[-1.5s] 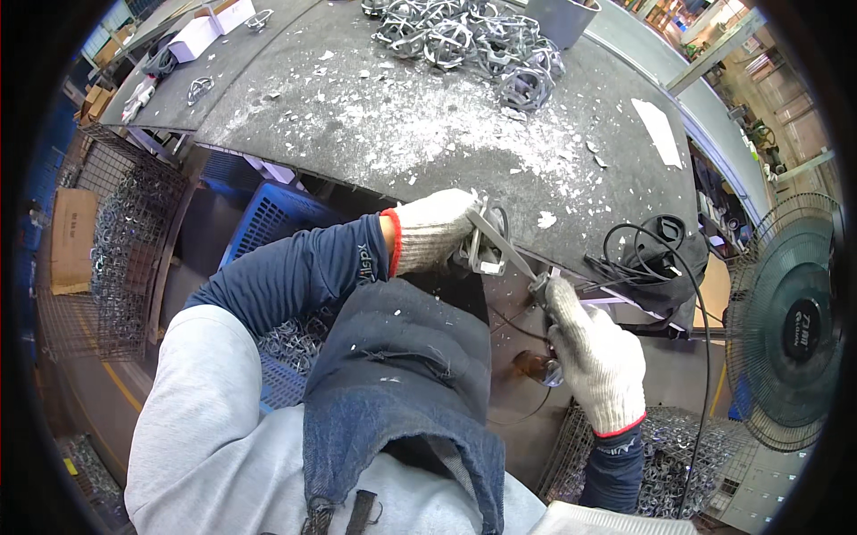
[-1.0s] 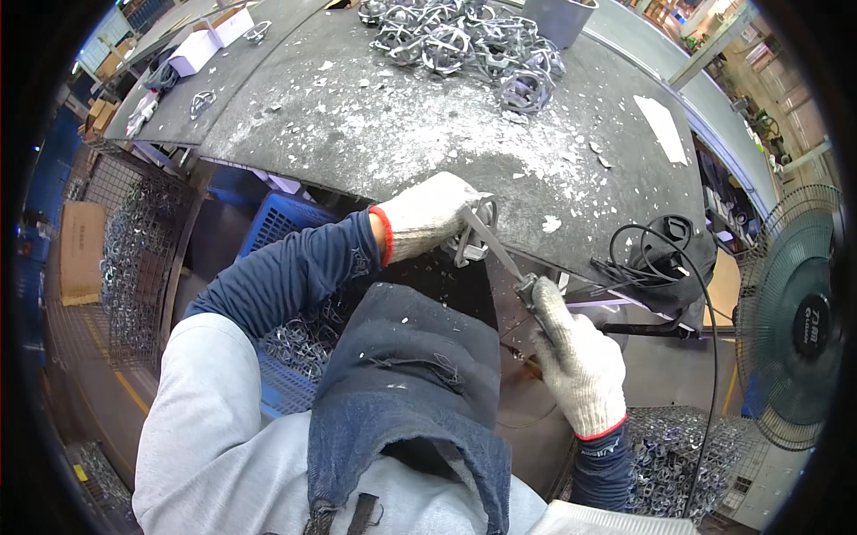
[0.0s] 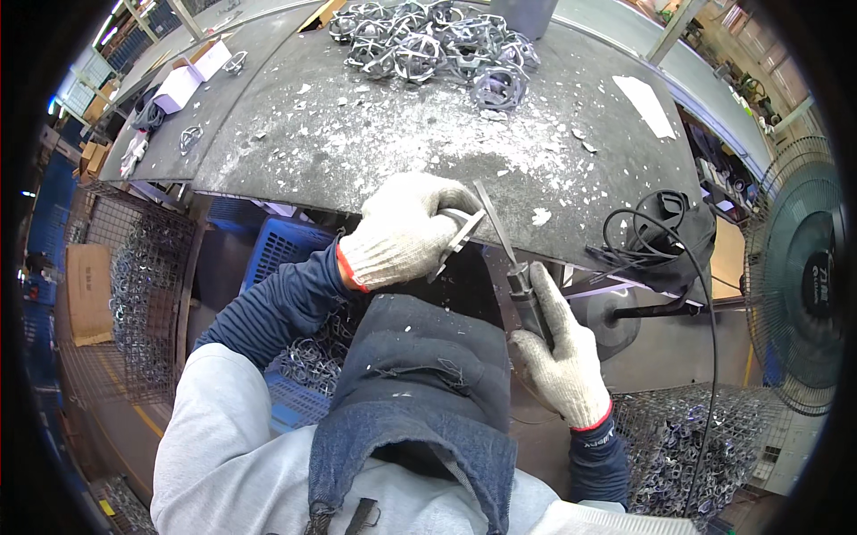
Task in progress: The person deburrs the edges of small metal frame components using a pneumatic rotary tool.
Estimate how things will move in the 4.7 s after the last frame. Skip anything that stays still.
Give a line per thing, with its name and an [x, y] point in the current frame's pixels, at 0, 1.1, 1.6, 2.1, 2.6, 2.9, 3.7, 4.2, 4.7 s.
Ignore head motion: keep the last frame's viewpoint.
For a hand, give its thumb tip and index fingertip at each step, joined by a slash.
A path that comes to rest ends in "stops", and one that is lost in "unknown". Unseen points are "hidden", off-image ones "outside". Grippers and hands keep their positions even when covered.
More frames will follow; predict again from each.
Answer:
pneumatic file tool: [525, 297] [487, 330] [468, 335] [473, 333] stops
small metal frame: [457, 238] [424, 185] [421, 187] [421, 187] [421, 187] [421, 187] [436, 165] [411, 169] [412, 165]
left hand: [452, 223]/[467, 226] [413, 189]/[414, 150] [386, 206]/[393, 190] [367, 211]/[367, 192] [408, 220]/[399, 203] [383, 191]/[365, 163] [407, 173]/[410, 182] [374, 173]/[390, 185] [358, 177]/[387, 179]
right hand: [518, 337]/[532, 267] [480, 364]/[507, 308] [473, 344]/[470, 324] [477, 333]/[464, 324] stops

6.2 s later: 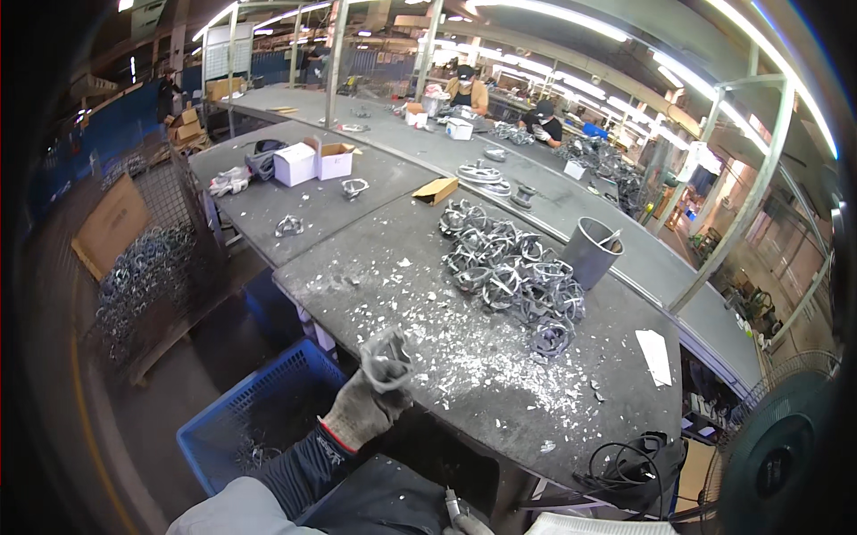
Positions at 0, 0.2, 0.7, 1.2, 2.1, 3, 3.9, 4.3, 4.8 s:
pneumatic file tool: [454, 508] [456, 513] [460, 507] [455, 505] [582, 452] [615, 425] hidden hidden [614, 424]
small metal frame: [387, 360] [315, 332] hidden hidden hidden hidden hidden hidden hidden
pile of metal frames: [512, 272] [512, 272] [512, 272] [512, 272] [512, 272] [512, 272] [512, 272] [503, 276] [472, 291]
left hand: [378, 366]/[395, 369] [319, 340]/[333, 351] [347, 355]/[354, 349] [321, 486]/[317, 488] [350, 473]/[342, 469] [318, 468]/[316, 468] [368, 311]/[373, 296] [473, 233]/[467, 211] [462, 255]/[464, 247]
right hand: [460, 515]/[455, 507] [462, 515]/[454, 509] [472, 515]/[463, 516] [465, 515]/[456, 518] [554, 465]/[570, 443] [594, 448]/[609, 425] [575, 354]/[600, 326] [561, 296]/[578, 282] [495, 305]/[508, 280]

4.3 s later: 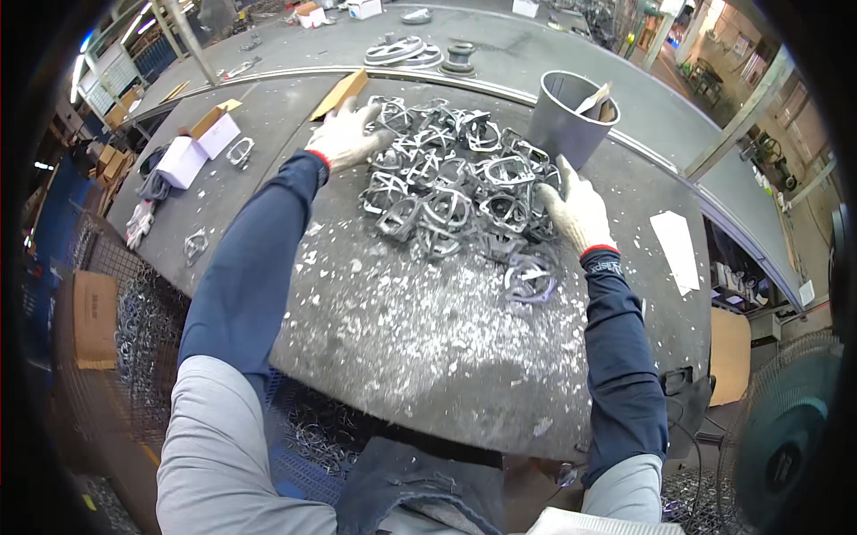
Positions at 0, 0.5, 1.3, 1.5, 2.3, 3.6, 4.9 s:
pile of metal frames: [455, 178] [419, 211] [435, 215] [425, 219] [435, 254] [447, 233] [453, 246]
left hand: [391, 141]/[378, 111] [391, 171]/[392, 156] [372, 239]/[352, 218] [343, 185]/[335, 176] [419, 167]/[418, 157] [411, 310]/[398, 243] [393, 386]/[387, 379]
right hand: [542, 190]/[563, 161] [447, 236]/[459, 189] [446, 118]/[451, 96] [436, 148]/[443, 134] [494, 158]/[498, 136] [525, 285]/[565, 246] [516, 470]/[541, 441]

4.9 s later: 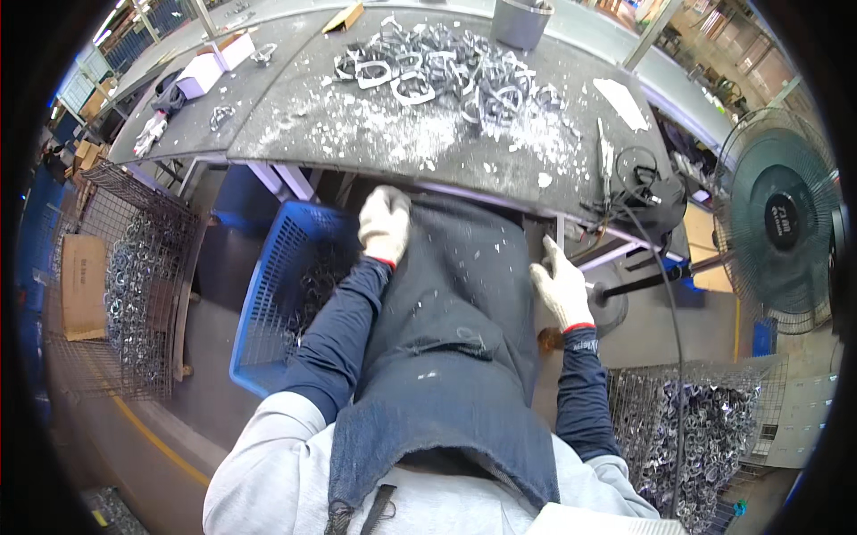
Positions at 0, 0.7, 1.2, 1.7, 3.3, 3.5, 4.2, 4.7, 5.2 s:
pneumatic file tool: [607, 165] [609, 160] [605, 156] [606, 161] [556, 249] [550, 230] [536, 242] [521, 249] [523, 246]
small metal frame: hidden [482, 114] [481, 123] [493, 165] [489, 179] stops
left hand: [405, 199]/[398, 199] [456, 147]/[445, 128] [469, 137]/[474, 113] [479, 184]/[497, 150] [473, 206]/[489, 153] stops
right hand: [534, 267]/[549, 238] [601, 177]/[620, 150] [587, 171]/[605, 142] [597, 171]/[610, 146] [563, 250]/[551, 245] [559, 236]/[553, 221] [540, 262]/[540, 223] [540, 239]/[510, 240] [530, 255]/[515, 237]

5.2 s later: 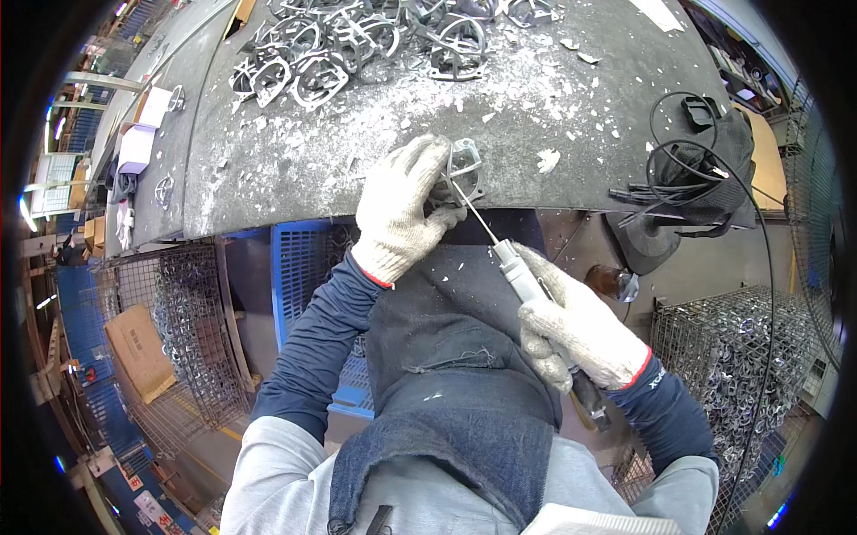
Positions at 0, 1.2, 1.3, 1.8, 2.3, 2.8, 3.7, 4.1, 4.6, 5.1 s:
pneumatic file tool: [521, 278] [554, 249] [544, 268] [572, 254] [554, 250] [549, 237] [586, 255] [564, 233] [574, 239] [580, 234]
left hand: [452, 216]/[444, 145] [450, 209]/[458, 137] [451, 209]/[460, 137] [443, 200]/[466, 138] [445, 208]/[470, 145] [448, 210]/[471, 150] [431, 175]/[469, 141] [448, 164]/[470, 149] [440, 168]/[479, 155] [444, 167]/[478, 151]
right hand: [524, 310]/[512, 255] [563, 283]/[550, 220] [553, 300]/[537, 233] [577, 287]/[571, 219] [565, 280]/[551, 224] [567, 274]/[537, 209] [585, 293]/[581, 212] [588, 264]/[554, 212] [602, 268]/[563, 215] [594, 265]/[566, 207]

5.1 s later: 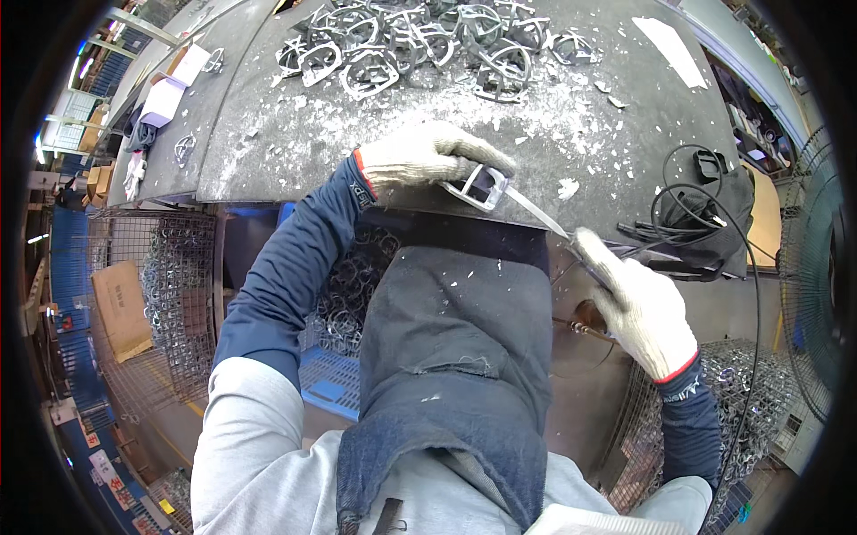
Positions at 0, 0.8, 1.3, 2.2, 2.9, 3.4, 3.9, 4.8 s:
pneumatic file tool: [589, 259] [577, 275] [582, 272] [569, 288] [560, 303] [553, 275] [570, 247] [568, 270]
small metal frame: [478, 187] [478, 189] [481, 197] [482, 203] [477, 217] [499, 189] stops
left hand: [476, 177]/[509, 169] [483, 180]/[507, 173] [476, 188]/[512, 180] [464, 186]/[509, 180] [449, 202]/[507, 194] [469, 187]/[519, 163] [484, 215]/[510, 164] [489, 216]/[510, 158]
right hand: [598, 290]/[582, 232] [585, 313]/[573, 240] [590, 312]/[571, 248] [578, 323]/[561, 247] [567, 335]/[548, 276] [554, 303]/[551, 239] [597, 271]/[566, 225] [570, 304]/[570, 235]

